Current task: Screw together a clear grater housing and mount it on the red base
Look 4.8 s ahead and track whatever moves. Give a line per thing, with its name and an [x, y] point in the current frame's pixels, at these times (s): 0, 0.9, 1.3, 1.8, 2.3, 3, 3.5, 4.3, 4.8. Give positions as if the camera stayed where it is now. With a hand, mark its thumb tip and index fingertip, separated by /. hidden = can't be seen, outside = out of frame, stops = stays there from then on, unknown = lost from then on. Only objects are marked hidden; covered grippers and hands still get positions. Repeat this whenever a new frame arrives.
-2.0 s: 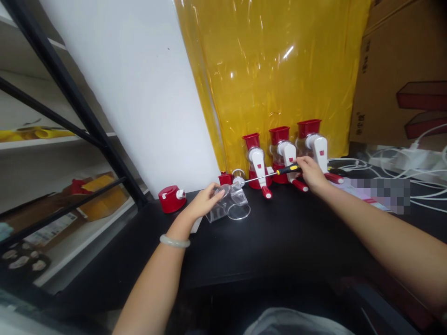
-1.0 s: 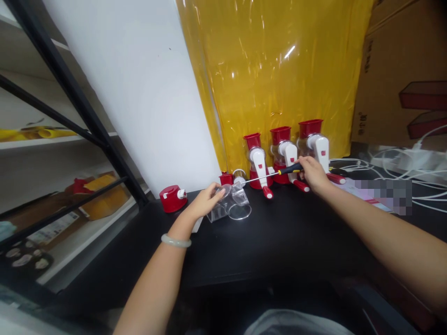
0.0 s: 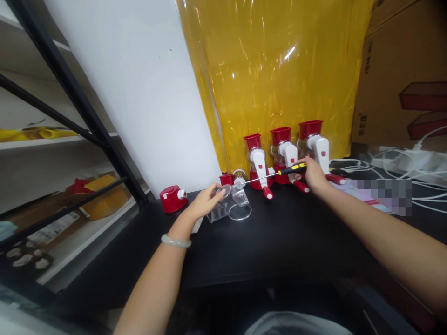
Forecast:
right hand: [303, 155]/[296, 164] [301, 160]/[297, 165] [297, 156]/[297, 167] [299, 162]/[296, 164] [303, 159]/[295, 166] [301, 157]/[296, 165] [294, 159]/[297, 164] [296, 158]/[299, 169] [301, 159]/[302, 168]

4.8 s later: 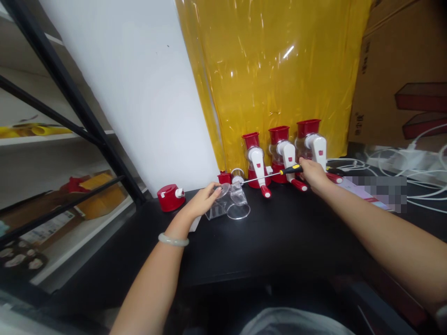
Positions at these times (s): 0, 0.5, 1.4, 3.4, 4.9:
black and yellow screwdriver: [281, 172] [284, 176] [289, 177] [285, 184] [285, 184]
clear plastic grater housing: [228, 201] [230, 200] [231, 198] [225, 156] [234, 161]
red base with white knob: [169, 197] [169, 197] [169, 197] [174, 188] [180, 194]
left hand: [221, 189]/[222, 188] [225, 211]/[222, 188] [227, 206]/[223, 189] [183, 189]/[164, 179] [192, 192]/[169, 187]
right hand: [298, 158]/[299, 167] [301, 164]/[300, 170] [298, 165]/[300, 169] [220, 147]/[213, 129] [231, 136]/[231, 133]

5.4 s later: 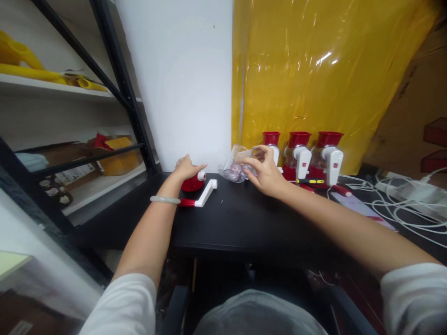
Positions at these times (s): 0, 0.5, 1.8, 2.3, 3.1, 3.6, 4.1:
black and yellow screwdriver: [298, 181] [298, 181] hidden [263, 187] [261, 186] [261, 187] [268, 183]
clear plastic grater housing: [238, 164] [231, 157] [240, 176] stops
left hand: [208, 166]/[191, 157] [230, 153]/[221, 150] [218, 165]/[217, 162] [218, 187]/[220, 189] [219, 205]/[218, 199] [224, 207]/[219, 201] [231, 204]/[225, 199]
right hand: [244, 170]/[240, 161] [244, 183]/[240, 169] unknown

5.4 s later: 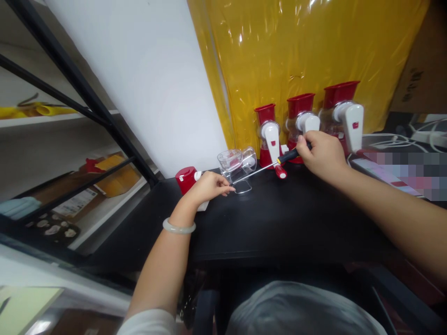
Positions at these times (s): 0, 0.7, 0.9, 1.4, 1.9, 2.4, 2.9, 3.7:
black and yellow screwdriver: [277, 162] [279, 161] [283, 161] [289, 156] [290, 156] [301, 145] [310, 134] [313, 132]
left hand: [236, 191]/[230, 193] [237, 190]/[232, 193] [236, 195]/[234, 186] [227, 185]/[215, 190] [227, 189]/[227, 194] [213, 158]/[214, 160] [237, 179]/[221, 158] [227, 175]/[224, 154]
right hand: [298, 141]/[303, 150] [294, 140]/[300, 140] [301, 135]/[306, 142] [308, 131]/[313, 138] [308, 131]/[313, 138] [324, 118]/[327, 126] [335, 108]/[341, 121] [344, 107]/[346, 119]

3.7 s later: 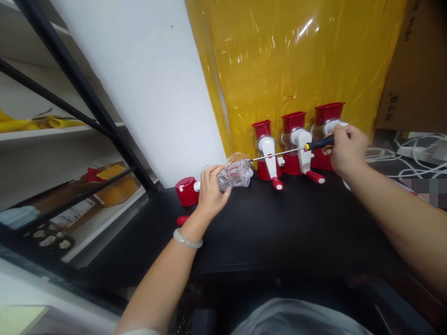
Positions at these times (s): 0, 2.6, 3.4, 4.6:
black and yellow screwdriver: [307, 147] hidden [289, 159] [291, 159]
clear plastic grater housing: [235, 174] [237, 190] stops
left hand: [226, 186]/[224, 166] [238, 194]/[230, 173] [235, 181]/[235, 183] [234, 182]/[236, 181]

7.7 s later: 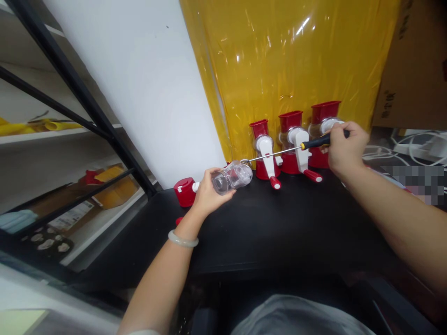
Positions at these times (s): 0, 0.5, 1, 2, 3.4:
black and yellow screwdriver: [302, 146] [301, 147] [299, 149] hidden [288, 156]

